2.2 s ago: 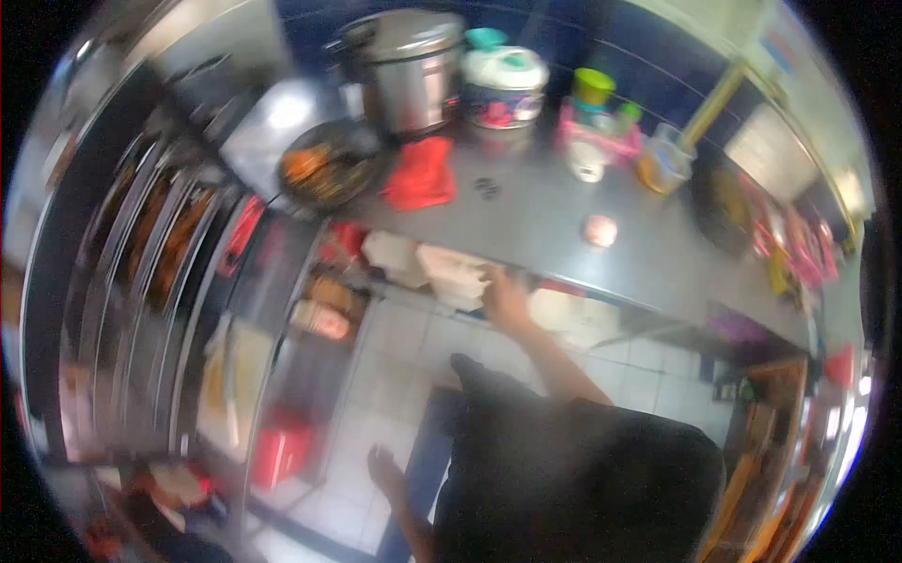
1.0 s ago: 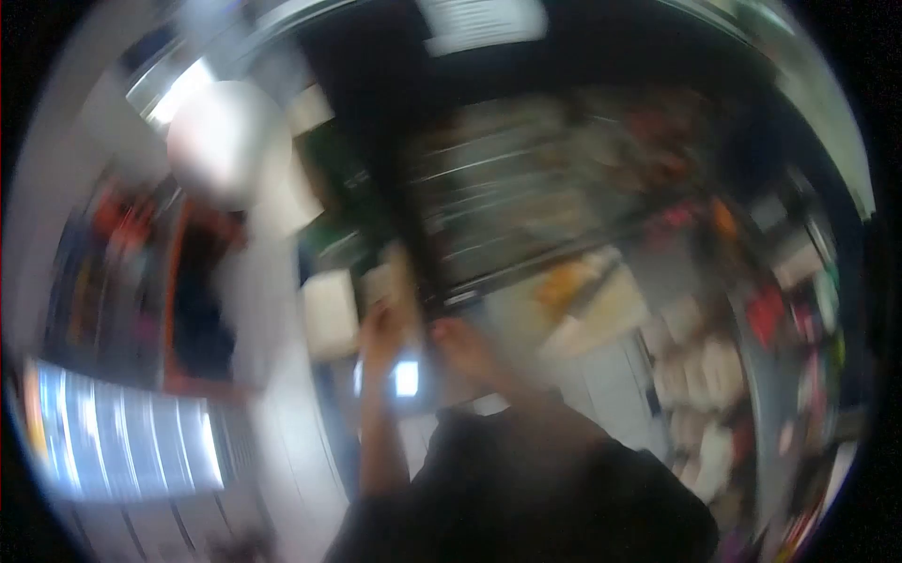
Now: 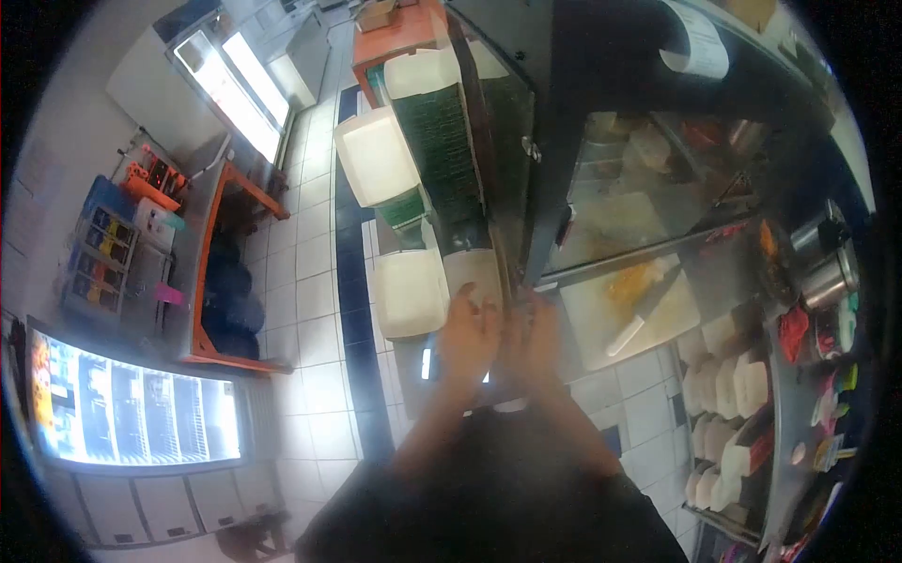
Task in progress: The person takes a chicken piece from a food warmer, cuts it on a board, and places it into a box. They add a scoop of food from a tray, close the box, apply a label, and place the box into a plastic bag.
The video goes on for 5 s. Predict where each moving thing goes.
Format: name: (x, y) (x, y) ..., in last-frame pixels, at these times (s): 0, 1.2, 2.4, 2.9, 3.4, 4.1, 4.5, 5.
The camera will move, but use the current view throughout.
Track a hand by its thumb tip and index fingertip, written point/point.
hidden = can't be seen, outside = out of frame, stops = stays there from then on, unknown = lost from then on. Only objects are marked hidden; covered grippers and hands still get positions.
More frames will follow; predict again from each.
paper takeaway box: (476, 281) (361, 284) (766, 530) (791, 525) (807, 485) (810, 474) (813, 466) (813, 466)
left hand: (487, 300)/(461, 281) (327, 308)/(315, 284) (783, 504)/(781, 498) (807, 467)/(818, 460) (806, 455)/(810, 447) (808, 467)/(815, 454) (796, 467)/(796, 458) (776, 451)/(769, 433)
right hand: (512, 313)/(525, 294) (448, 314)/(464, 283) (740, 548)/(730, 555) (768, 544)/(760, 547) (794, 502)/(788, 506) (792, 495)/(793, 493) (776, 524)/(771, 527) (764, 459)/(769, 438)

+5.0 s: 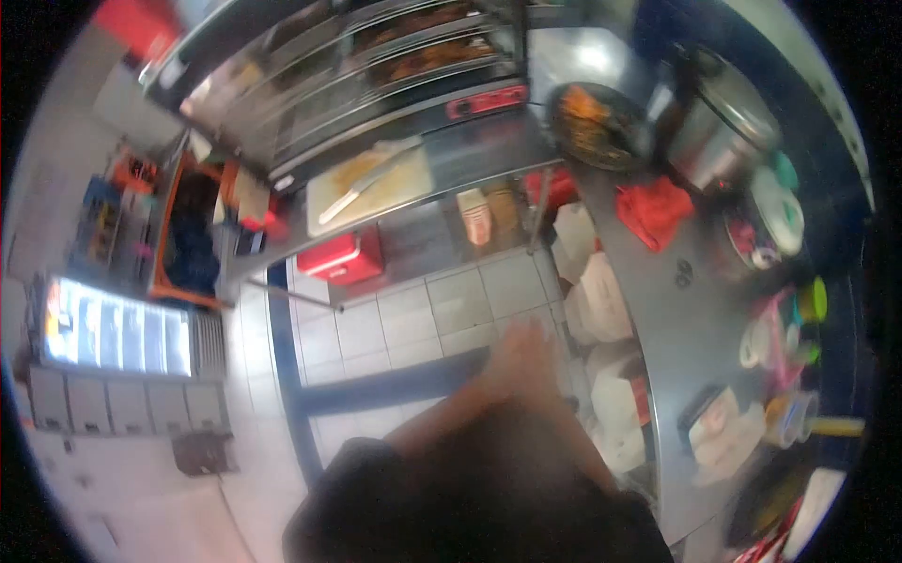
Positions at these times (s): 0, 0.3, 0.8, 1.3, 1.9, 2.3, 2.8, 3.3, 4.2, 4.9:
white-handled knife: (366, 183) (366, 183) (366, 183) (366, 183) (366, 183) (366, 183) (366, 183) (362, 180) (364, 185) (353, 196)
left hand: (524, 345)/(535, 323) (362, 275)/(407, 273) (357, 196)/(356, 194) (340, 202)/(339, 191) (354, 150)/(358, 155) (360, 171)/(362, 169) (368, 154)/(373, 152) (334, 186)/(331, 181) (337, 193)/(330, 189) (314, 203)/(317, 206)
right hand: (506, 355)/(520, 324) (479, 252)/(474, 264) (405, 152)/(422, 161) (408, 149)/(409, 152) (352, 173)/(362, 160) (381, 134)/(374, 139) (399, 113)/(389, 127) outside outside outside

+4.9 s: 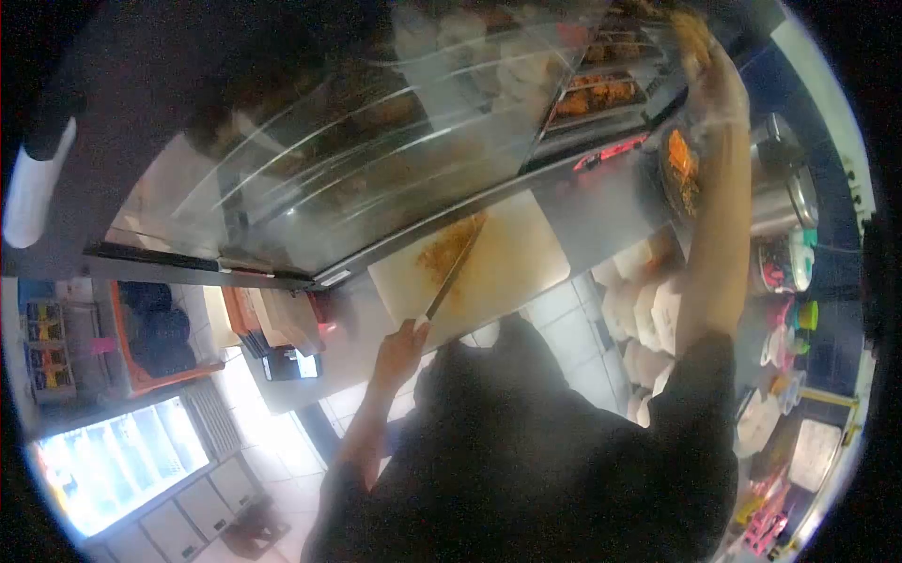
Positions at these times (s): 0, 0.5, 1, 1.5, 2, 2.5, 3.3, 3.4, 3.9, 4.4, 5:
white-handled knife: (447, 281) (436, 291) (456, 275) (467, 267) (469, 264) (469, 257) (467, 280) (461, 290) (479, 271) (485, 264) (489, 289)
fried chicken piece: (691, 35) (555, 234) (492, 272) (507, 270) (501, 272) (493, 271) (505, 272) (505, 270) (505, 271) (503, 268) (496, 269)
left hand: (427, 327)/(421, 321) (413, 341)/(405, 328) (450, 327)/(438, 311) (459, 316)/(471, 282) (467, 308)/(479, 274) (475, 303)/(484, 268) (476, 330)/(481, 292) (472, 340)/(475, 302) (484, 328)/(488, 290) (495, 306)/(500, 271) (481, 332)/(492, 299)
right hand: (708, 38)/(698, 28) (578, 236)/(576, 229) (497, 296)/(500, 269) (512, 283)/(525, 252) (511, 287)/(520, 261) (513, 288)/(519, 259) (519, 292)/(528, 260) (518, 290)/(527, 257) (516, 284)/(520, 257) (521, 287)/(527, 261) (520, 292)/(529, 260)

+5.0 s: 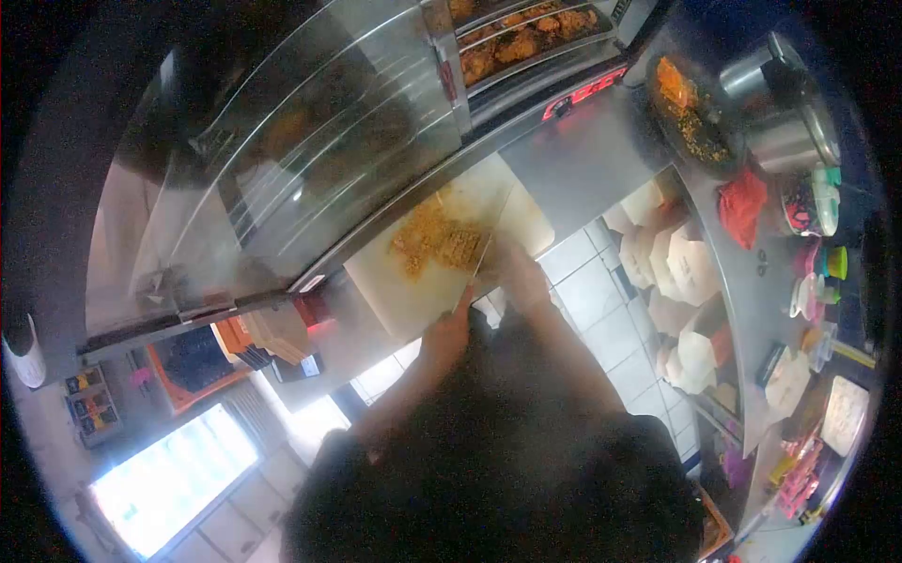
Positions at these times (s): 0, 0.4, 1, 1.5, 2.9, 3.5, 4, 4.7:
white-handled knife: (483, 256) (485, 252) (420, 288) (440, 279) (419, 294) (400, 239) (399, 249) (399, 263)
fried chicken piece: (465, 248) (458, 249) (445, 248) (439, 249) (486, 226) (624, 262) (780, 388) (773, 383)
left hand: (458, 316)/(463, 281) (467, 291)/(469, 254) (409, 363)/(400, 332) (451, 336)/(430, 312) (413, 385)/(397, 343) (398, 303)/(388, 281) (563, 310)/(566, 285) (616, 344)/(614, 324)
right hand: (496, 268)/(501, 232) (487, 255)/(494, 226) (492, 253)/(454, 228) (456, 267)/(419, 230) (489, 214)/(487, 200) (640, 263)/(633, 249) (782, 384)/(786, 378) (786, 380)/(784, 380)

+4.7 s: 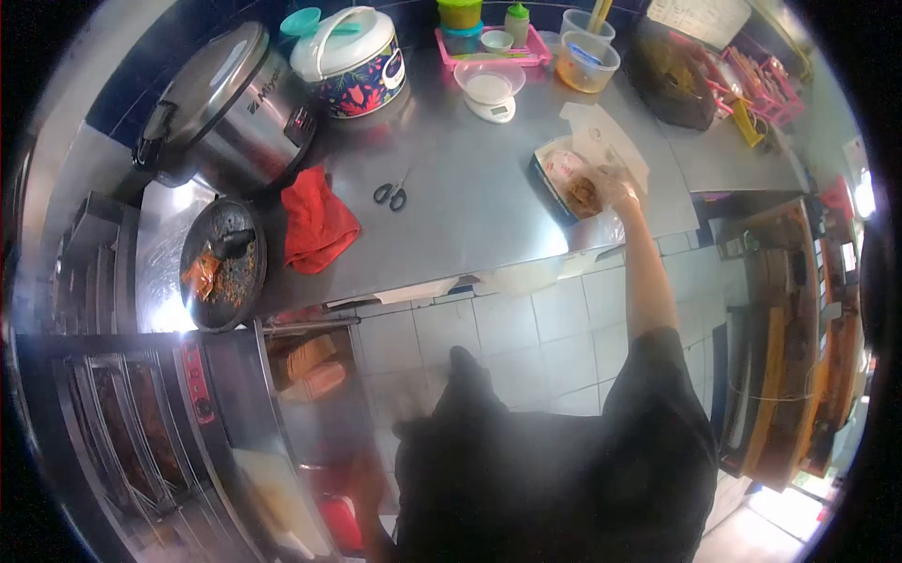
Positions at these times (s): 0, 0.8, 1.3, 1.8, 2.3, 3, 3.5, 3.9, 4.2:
left hand: (373, 456)/(363, 444) (254, 516)/(248, 506) (258, 544)/(255, 537) (253, 539)/(251, 534) (255, 535)/(254, 534) (288, 536)/(280, 536) (298, 544)/(289, 542) (286, 545)/(274, 544) (290, 541)/(278, 540)
right hand: (587, 168)/(591, 167) (258, 491)/(262, 495) (242, 546)/(254, 545) (241, 547)/(252, 541) (246, 512)/(257, 505) (223, 479)/(236, 473) (249, 465)/(259, 474) (198, 471)/(198, 466) (152, 503)/(149, 494)

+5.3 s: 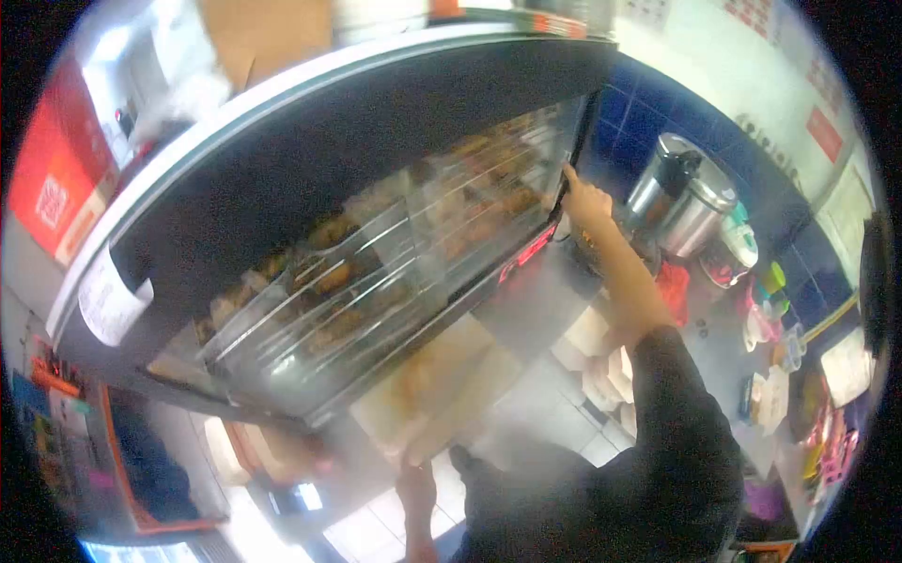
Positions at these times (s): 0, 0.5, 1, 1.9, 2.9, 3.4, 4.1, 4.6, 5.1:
paper takeaway box: (767, 397) (767, 397) (767, 397) (738, 392) (792, 449) (815, 474) stops
fried chicken piece: hidden (752, 410) (752, 410) hidden (783, 462) (805, 481) stops
sliding glass warmer door: (493, 197) (524, 198) hidden hidden hidden hidden hidden hidden hidden
left hand: (427, 457)/(407, 444) (582, 373)/(594, 372) (700, 302)/(692, 286) (747, 379)/(747, 374) (792, 453)/(787, 449) (812, 488)/(815, 480) unknown
right hand: (570, 195)/(567, 158) (571, 419)/(569, 397) (753, 500)/(748, 502) outside outside outside unknown

